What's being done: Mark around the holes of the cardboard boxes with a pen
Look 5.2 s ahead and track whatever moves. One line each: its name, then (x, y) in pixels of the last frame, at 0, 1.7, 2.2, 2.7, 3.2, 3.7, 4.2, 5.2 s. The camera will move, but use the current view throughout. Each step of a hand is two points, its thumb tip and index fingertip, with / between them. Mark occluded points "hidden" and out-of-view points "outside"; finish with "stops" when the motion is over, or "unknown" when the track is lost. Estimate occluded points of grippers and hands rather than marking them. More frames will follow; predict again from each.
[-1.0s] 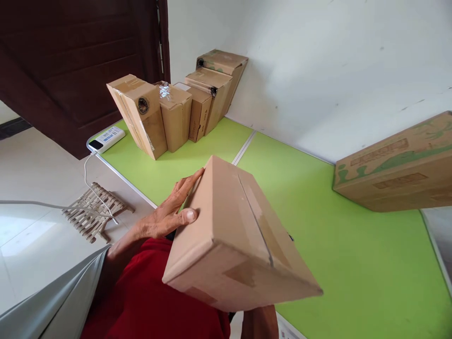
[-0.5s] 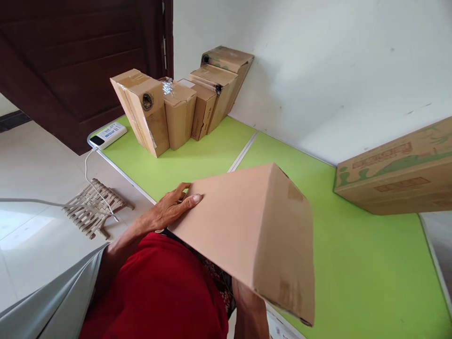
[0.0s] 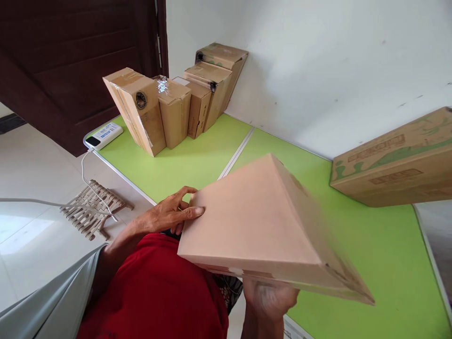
wide cardboard box with a corner hole: (265, 231) (188, 263) (262, 291) (221, 282) (223, 265) (206, 262) (204, 262) (200, 263)
left hand: (207, 208)/(201, 199) (154, 256)/(218, 229) (190, 319)/(209, 202) (189, 268)/(204, 198) (217, 261)/(233, 209) (203, 267)/(229, 214) (196, 276)/(230, 211) (212, 262)/(222, 212)
right hand: (305, 258)/(262, 216) (202, 259)/(202, 226) outside/(333, 213) (256, 307)/(269, 220) (251, 293)/(259, 213) (258, 275)/(256, 212) (253, 231)/(252, 231) (246, 230)/(248, 232)

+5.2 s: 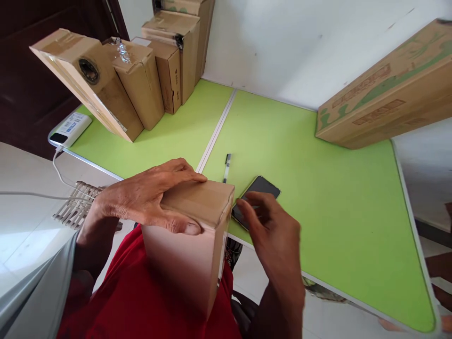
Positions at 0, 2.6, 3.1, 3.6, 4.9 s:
wide cardboard box with a corner hole: (191, 240) (195, 315) (190, 313) (187, 294) (189, 287)
black and clear pen: (227, 168) hidden hidden (344, 238) (223, 174)
left hand: (201, 236)/(209, 185) outside/(220, 245) outside/(215, 241) (158, 313)/(191, 213) (175, 260)/(195, 201)

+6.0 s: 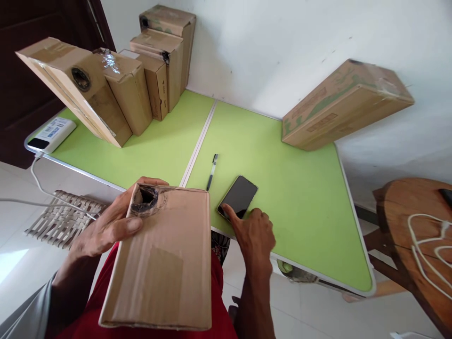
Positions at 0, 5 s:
wide cardboard box with a corner hole: (162, 256) (155, 264)
left hand: (142, 225)/(168, 190) (157, 219)/(179, 193)

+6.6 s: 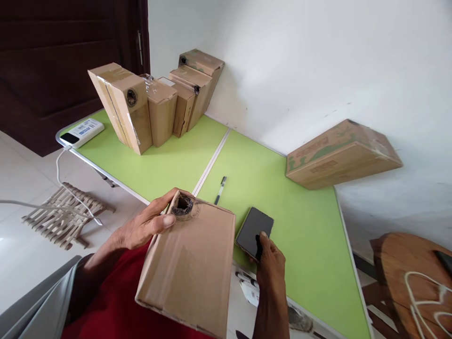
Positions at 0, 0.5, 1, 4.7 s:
wide cardboard box with a corner hole: (189, 264) (186, 257) (241, 236) (338, 179)
narrow cardboard box with a round hole: (123, 107) (123, 107) (123, 107) (266, 195)
left hand: (172, 218)/(191, 198) (156, 219)/(170, 200) (207, 220)/(198, 185) (206, 171)/(201, 174)
right hand: (258, 230)/(254, 238) (248, 256)/(249, 249) (252, 267)/(250, 256) (233, 212)/(207, 234)

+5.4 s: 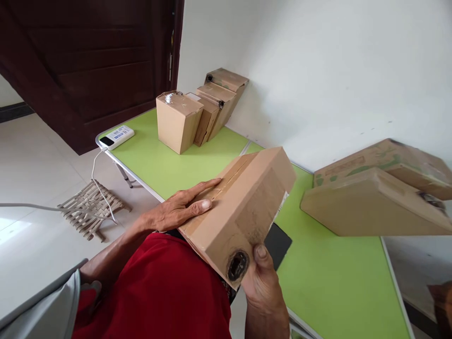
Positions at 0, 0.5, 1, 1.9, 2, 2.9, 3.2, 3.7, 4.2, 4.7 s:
narrow cardboard box with a round hole: (240, 209) (276, 207) (254, 216) (225, 228) (223, 226) (221, 230) (222, 229) (223, 232) stops
black and clear pen: hidden hidden (241, 198) (241, 198) (241, 198) (241, 198) (238, 195) (310, 224) (302, 235) (324, 207)
left hand: (214, 201)/(220, 180) (226, 247)/(196, 162) unknown
right hand: (252, 237)/(231, 207) (246, 226)/(242, 196) (217, 307)/(208, 270) (224, 204)/(238, 188) (233, 209)/(238, 194) (238, 209)/(237, 215) (237, 206)/(240, 214) (269, 215)/(271, 214) (250, 217)/(248, 214) (299, 188)/(290, 197)

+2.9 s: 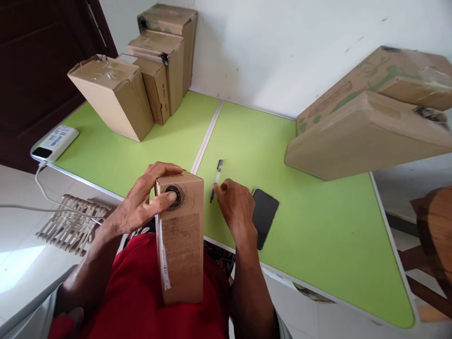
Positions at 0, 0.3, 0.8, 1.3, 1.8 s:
black and clear pen: (216, 180) (210, 174) (267, 219) (264, 230) (292, 175)
left hand: (180, 193)/(182, 176) (183, 196)/(186, 175) (198, 236)/(196, 175) (198, 235)/(197, 177) (192, 226)/(191, 174)
right hand: (216, 188)/(216, 194) (212, 187)/(216, 195) (222, 211)/(222, 210) (207, 212)/(203, 209) (259, 158)/(253, 170)

